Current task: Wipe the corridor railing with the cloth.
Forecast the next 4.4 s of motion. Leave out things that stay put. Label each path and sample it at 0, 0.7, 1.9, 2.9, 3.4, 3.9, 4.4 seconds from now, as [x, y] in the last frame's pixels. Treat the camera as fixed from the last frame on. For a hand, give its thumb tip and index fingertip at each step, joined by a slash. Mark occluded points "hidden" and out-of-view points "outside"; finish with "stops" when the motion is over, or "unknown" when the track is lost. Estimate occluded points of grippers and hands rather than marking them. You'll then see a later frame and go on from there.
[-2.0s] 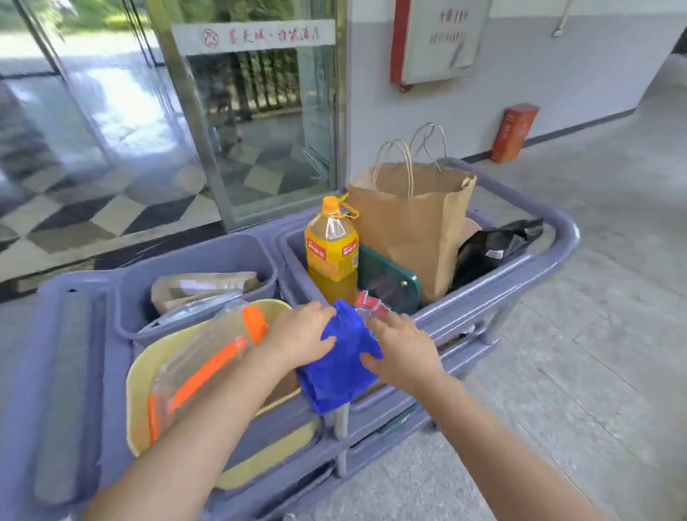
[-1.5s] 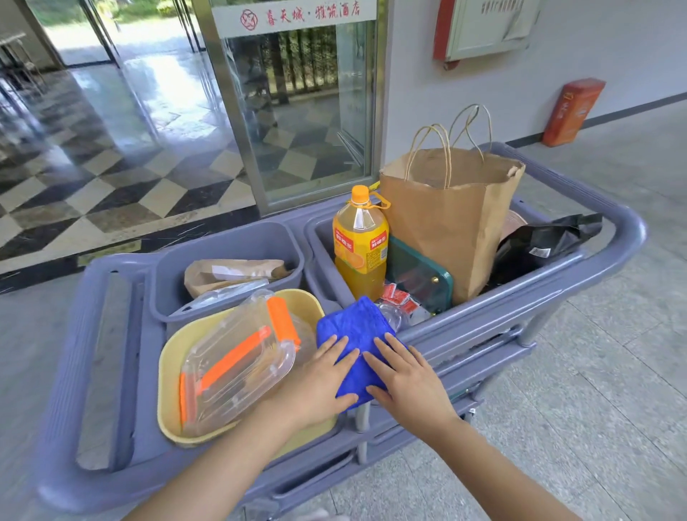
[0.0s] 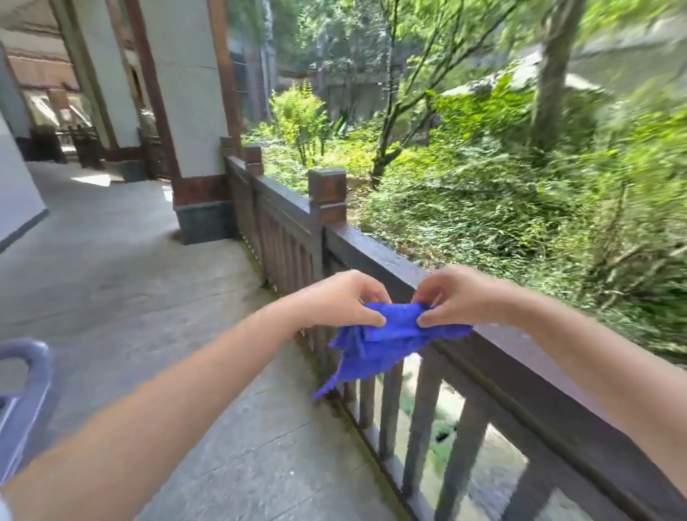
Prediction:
blue cloth: [389, 335] outside outside [628, 414] [454, 301] [438, 290] [390, 261]
left hand: [379, 320]/[389, 317] outside outside [680, 450]/outside [473, 306]/[480, 293] [450, 298]/[469, 294] [406, 263]/[409, 254]
right hand: [419, 320]/[419, 321] outside outside outside [519, 341]/[548, 333] [462, 296]/[491, 301] [420, 279]/[444, 279]

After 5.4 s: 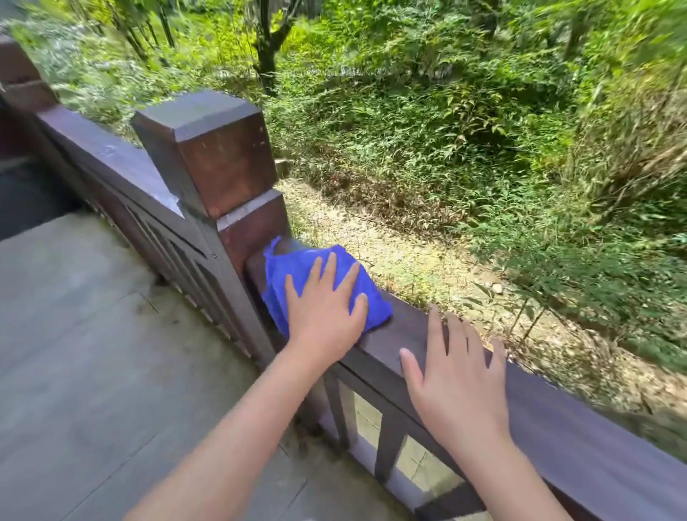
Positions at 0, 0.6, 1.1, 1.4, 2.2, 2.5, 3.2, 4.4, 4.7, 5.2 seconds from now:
blue cloth: [322, 288] [303, 267] [343, 300] [334, 302] [72, 291] [58, 252] [120, 133] [160, 176] stops
left hand: [359, 294]/[357, 263] [325, 266]/[330, 240] [351, 304]/[346, 260] [327, 320]/[328, 277] [53, 286]/[74, 263] [41, 247]/[62, 230] [114, 127]/[127, 122] [151, 166]/[178, 157] [150, 166]/[178, 160] [162, 180]/[188, 170]
right hand: [406, 348]/[438, 313] [372, 328]/[407, 308] [388, 315]/[388, 263] [348, 324]/[345, 287] [90, 291]/[83, 279] [71, 251]/[63, 241] [127, 129]/[129, 125] [163, 175]/[186, 161] [168, 179]/[192, 165] [176, 186]/[206, 176]

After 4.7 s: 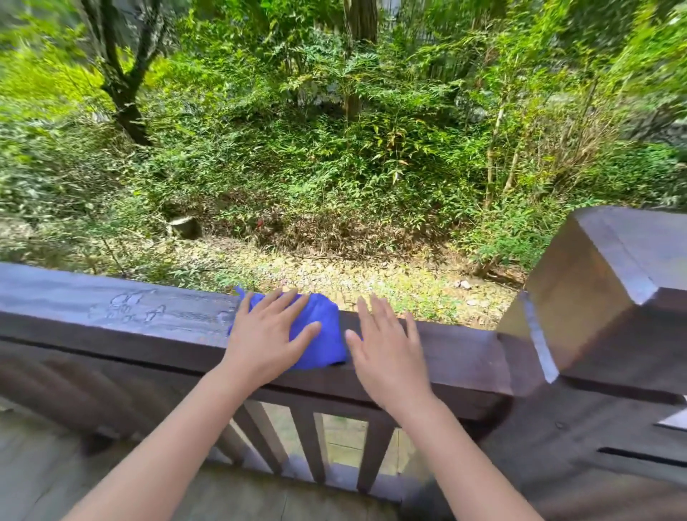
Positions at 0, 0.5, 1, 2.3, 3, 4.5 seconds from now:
blue cloth: [295, 329] [309, 332] [75, 303] outside outside outside
left hand: [315, 319]/[310, 290] [347, 336]/[351, 301] [102, 298]/[124, 277] outside/[23, 257] outside outside
right hand: [349, 329]/[361, 294] [370, 335]/[386, 301] [196, 314]/[230, 283] [16, 290]/[61, 260] outside outside

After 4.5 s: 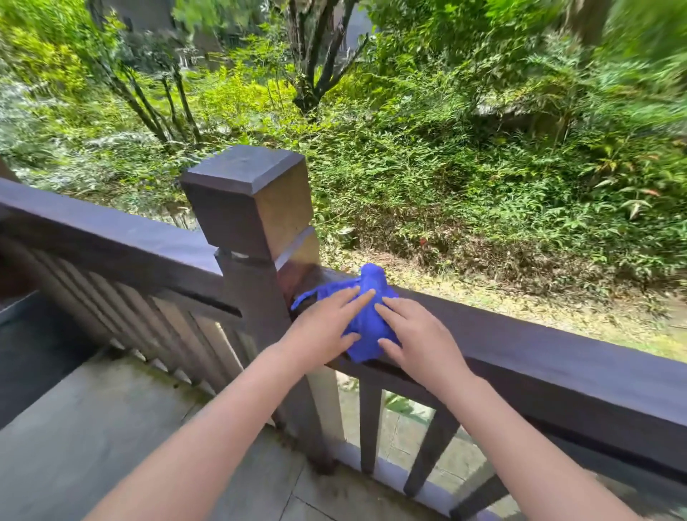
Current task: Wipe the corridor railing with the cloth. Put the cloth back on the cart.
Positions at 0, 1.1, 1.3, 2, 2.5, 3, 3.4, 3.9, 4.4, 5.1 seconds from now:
blue cloth: [363, 314] [538, 482] outside hidden hidden hidden hidden hidden hidden hidden
left hand: [357, 332]/[371, 287] [542, 465]/[570, 451] outside unknown
right hand: [380, 342]/[376, 304] [604, 511]/[585, 475] outside unknown

